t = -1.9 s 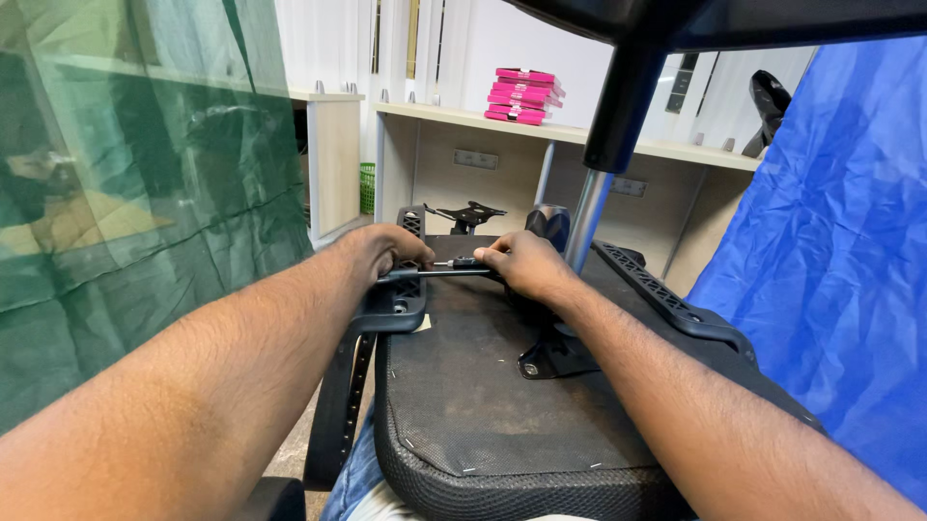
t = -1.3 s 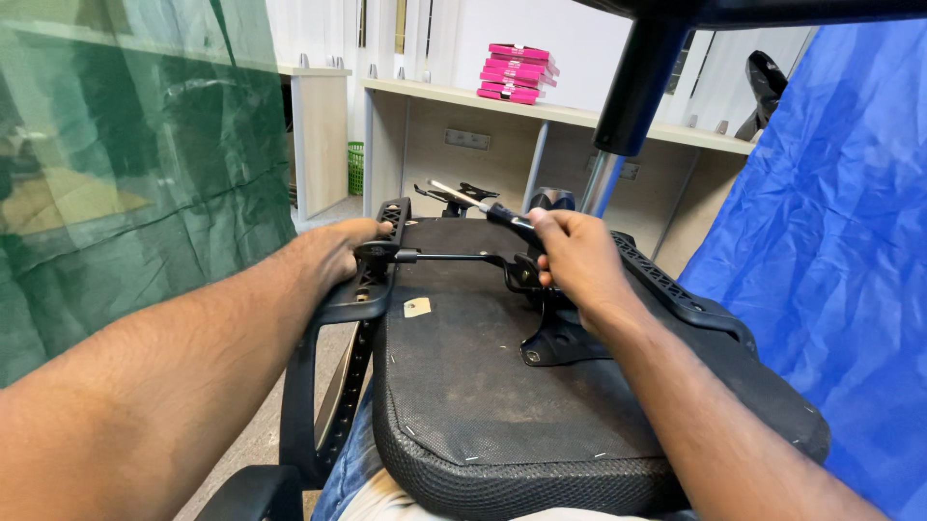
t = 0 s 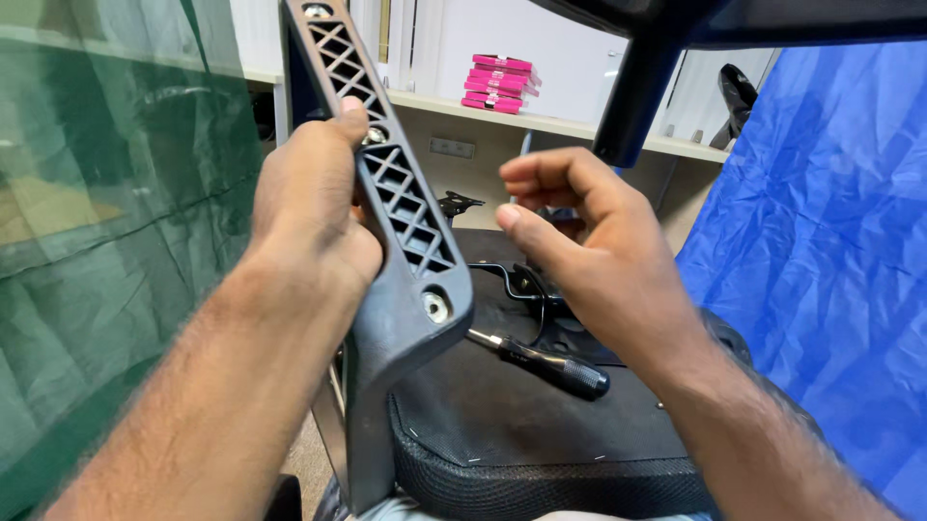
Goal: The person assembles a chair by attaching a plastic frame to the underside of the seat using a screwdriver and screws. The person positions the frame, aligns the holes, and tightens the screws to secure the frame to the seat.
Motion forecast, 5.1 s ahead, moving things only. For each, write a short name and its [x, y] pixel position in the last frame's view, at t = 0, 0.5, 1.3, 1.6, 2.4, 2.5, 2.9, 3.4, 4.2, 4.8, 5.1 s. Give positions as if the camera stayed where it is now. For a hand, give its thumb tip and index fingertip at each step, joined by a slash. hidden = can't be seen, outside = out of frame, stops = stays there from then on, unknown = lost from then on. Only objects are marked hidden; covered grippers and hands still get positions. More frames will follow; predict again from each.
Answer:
black plastic loop armrest frame: [388, 232] [470, 236] [492, 287] [496, 292] [481, 277] [456, 273] [420, 246] [493, 245] [601, 313] [839, 366] [800, 465]
black office chair seat with base column: [543, 376] [543, 376] [543, 376] [543, 376] [543, 376] [543, 376] [543, 376] [543, 376] [543, 376] [560, 351] [521, 355]
silver screw: [375, 136] [489, 169] [549, 235] [590, 340] hidden hidden hidden hidden hidden hidden [589, 389]
left hand: [357, 105]/[372, 105] [473, 142]/[481, 161] [508, 205]/[495, 212] [513, 198]/[519, 217] [532, 186]/[520, 221] [536, 164]/[524, 201] [592, 75]/[567, 117] [698, 198]/[617, 188] [805, 370]/[714, 385] [785, 419]/[766, 367] [737, 441]/[719, 391]
right hand: [513, 223]/[513, 188] [489, 186]/[484, 160] [553, 245]/[556, 245] [591, 352]/[596, 344] [558, 367]/[539, 343] [510, 387]/[509, 311] [591, 307]/[571, 248] [646, 346]/[636, 319] [709, 398]/[679, 401] [841, 407]/[827, 409] [776, 520]/[772, 520]

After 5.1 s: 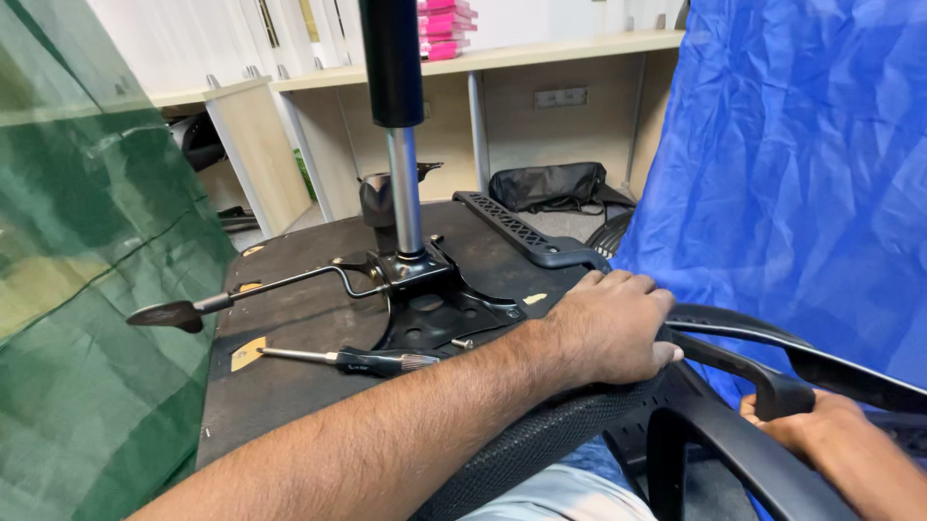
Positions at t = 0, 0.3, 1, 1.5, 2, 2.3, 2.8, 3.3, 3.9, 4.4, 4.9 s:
black-handled screwdriver: [362, 360] [362, 360] [362, 360] [323, 354] [521, 221] [709, 182] [671, 178] [647, 167] [613, 156] [626, 160] [624, 158]
black plastic loop armrest frame: [782, 362] [784, 412] [726, 433] stops
black office chair seat with base column: [420, 326] [419, 335] [431, 339] [407, 339] [405, 339] [402, 343] [410, 338] stops
left hand: [673, 363]/[657, 310] [672, 414]/[660, 342] [658, 440]/[688, 380] [649, 518]/[684, 458] outside/[655, 494] outside [654, 381]/[650, 363] [622, 270]/[611, 254] [614, 255]/[611, 246] [615, 256]/[610, 246] [607, 252]/[602, 246]
right hand: [752, 429]/[751, 429] [725, 452]/[733, 456] [680, 279]/[669, 271] [349, 400]/[357, 341] [571, 202]/[553, 175] [761, 87]/[730, 106] [689, 111]/[686, 108] [655, 97]/[660, 98] [600, 105]/[616, 46] [606, 113]/[641, 55] [614, 107]/[632, 58]

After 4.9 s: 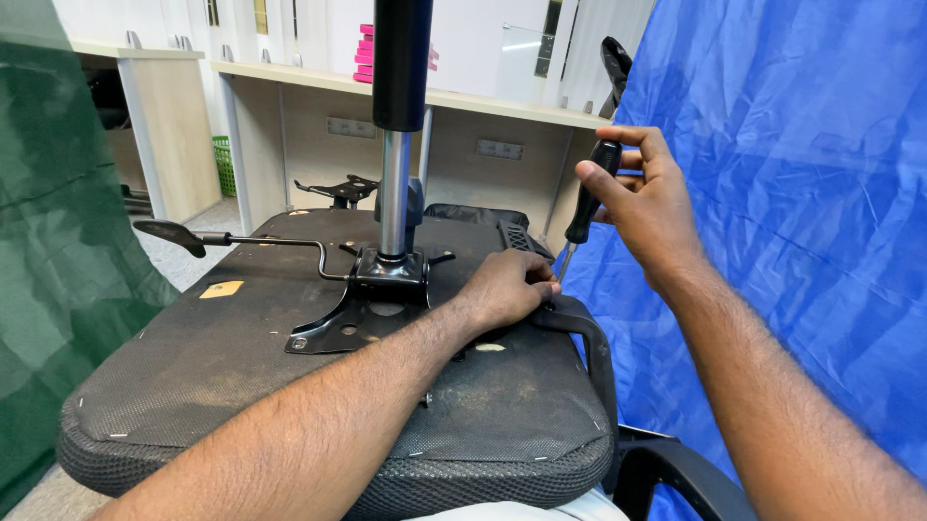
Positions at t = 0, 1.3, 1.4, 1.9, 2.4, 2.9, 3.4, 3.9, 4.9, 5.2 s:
black-handled screwdriver: [584, 211] [568, 214] [569, 214] [572, 211] [574, 213] [580, 209] [582, 214] [702, 223] [634, 354] [630, 342]
black office chair seat with base column: [371, 336] [371, 336] [371, 336] [371, 336] [371, 336] [371, 336] [371, 336] [371, 336] [383, 340] [392, 336]
left hand: [555, 287]/[550, 283] [566, 331]/[543, 281] [565, 331]/[542, 279] [569, 334]/[546, 280] [571, 336]/[552, 285] [572, 337]/[555, 290] [571, 337]/[553, 288] [567, 317]/[552, 282] [200, 309]/[175, 334] [190, 326]/[208, 354]
right hand: [585, 170]/[602, 138] [573, 172]/[584, 138] [565, 171]/[581, 139] [571, 167]/[582, 136] [571, 172]/[586, 136] [600, 163]/[604, 126] [595, 168]/[607, 135] [731, 160]/[763, 124] [572, 336]/[578, 314] [577, 331]/[584, 305]

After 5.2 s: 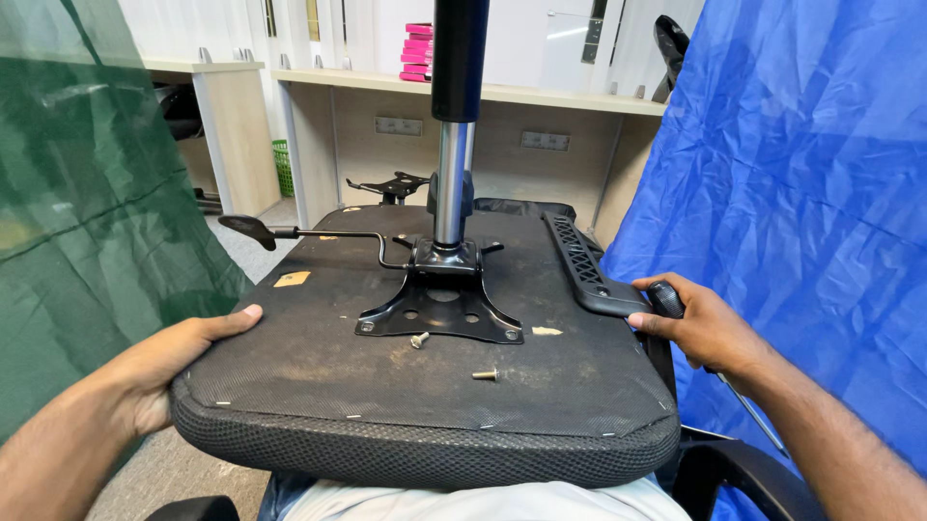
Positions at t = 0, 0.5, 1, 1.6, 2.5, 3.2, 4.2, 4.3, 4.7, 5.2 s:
black-handled screwdriver: [684, 330] [658, 276] [681, 305] [679, 405] [667, 326] [675, 347] [697, 419] [710, 413] [680, 334] [698, 347]
black office chair seat with base column: [437, 326] [465, 318] [459, 312] [450, 314] [443, 308] [452, 312] [453, 320] [460, 320] [454, 323] [457, 335]
left hand: [249, 317]/[265, 344] [303, 359]/[304, 397] [294, 275]/[310, 293] [284, 245]/[296, 258] [266, 259]/[255, 277] [277, 286]/[290, 320] [288, 251]/[301, 269] [286, 259]/[303, 277] [287, 297]/[302, 315] [291, 371]/[295, 402]
right hand: [626, 319]/[633, 291] [624, 288]/[637, 266] [646, 312]/[666, 290] [620, 366]/[630, 342] [613, 321]/[623, 318] [628, 350]/[628, 330] [642, 386]/[651, 367] [665, 372]/[656, 356] [653, 276]/[645, 276] [650, 298]/[656, 303]

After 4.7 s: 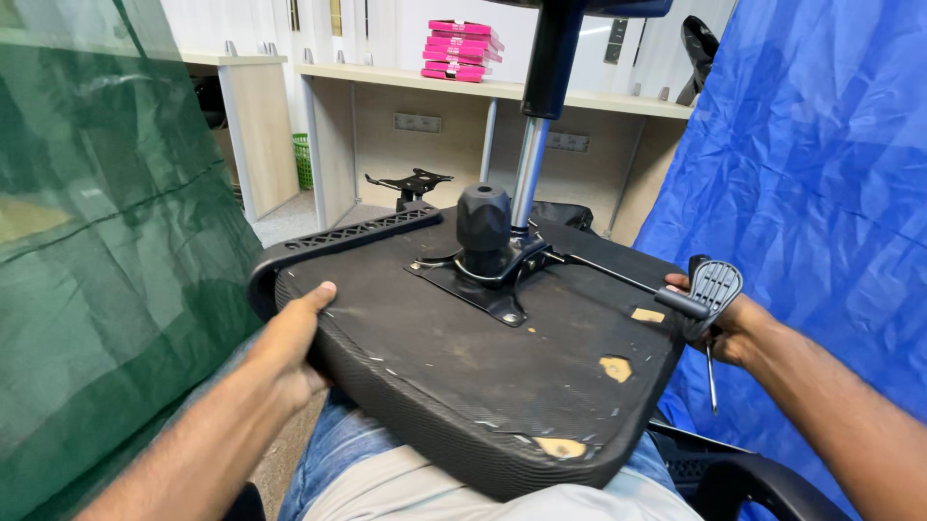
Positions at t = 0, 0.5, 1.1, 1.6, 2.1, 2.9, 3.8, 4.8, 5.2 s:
black-handled screwdriver: [707, 340] [728, 354] [717, 386] [756, 346] [751, 331] [426, 166] [374, 158] stops
black office chair seat with base column: [485, 318] [489, 330] [484, 329] [530, 325] [535, 321] [493, 318] stops
left hand: [330, 285]/[340, 303] [340, 358]/[336, 389] [310, 264]/[312, 297] [359, 314]/[364, 340] [357, 328]/[352, 330] [397, 200]/[407, 194] [365, 190]/[378, 186] stops
right hand: [682, 281]/[673, 281] [682, 303]/[686, 307] [676, 360]/[677, 348] [715, 334]/[702, 320] [711, 332]/[712, 328] [425, 136]/[434, 117] [367, 132]/[381, 66] [346, 116]/[363, 68] [348, 118]/[371, 70]

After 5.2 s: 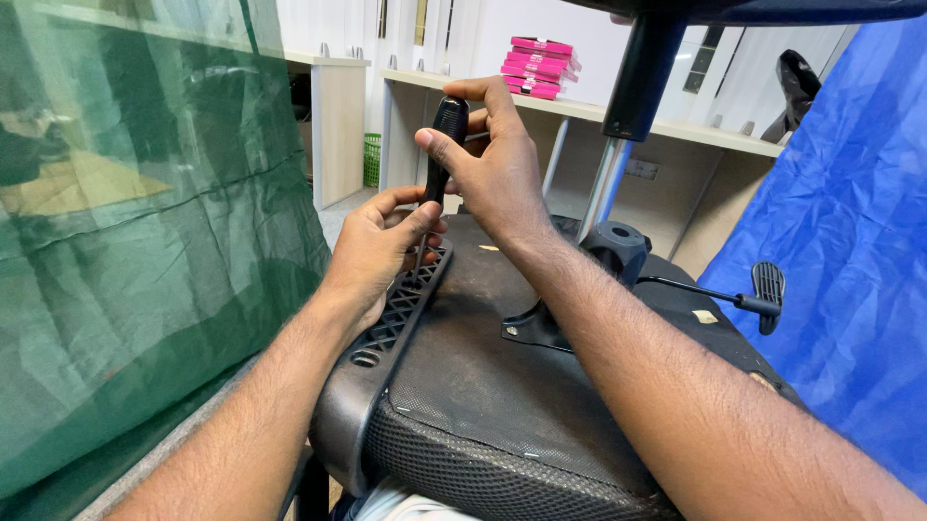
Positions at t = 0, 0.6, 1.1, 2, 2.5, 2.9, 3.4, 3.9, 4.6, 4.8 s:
black-handled screwdriver: [437, 174] [431, 182] [432, 182] [417, 174] [412, 172] [419, 173] stops
left hand: [435, 205]/[438, 198] [420, 206]/[434, 202] [424, 200]/[433, 192] [433, 196]/[413, 187] [428, 181]/[430, 180] [423, 192]/[428, 180] [438, 202]/[421, 188] [424, 178]/[432, 168] stops
right hand: [422, 135]/[450, 90] [414, 137]/[444, 100] [421, 140]/[439, 108] [401, 119]/[415, 92] [411, 114]/[407, 91] [432, 111]/[414, 86] [423, 115]/[426, 93] [434, 108]/[416, 88] [417, 112]/[402, 88] [429, 112]/[417, 86]

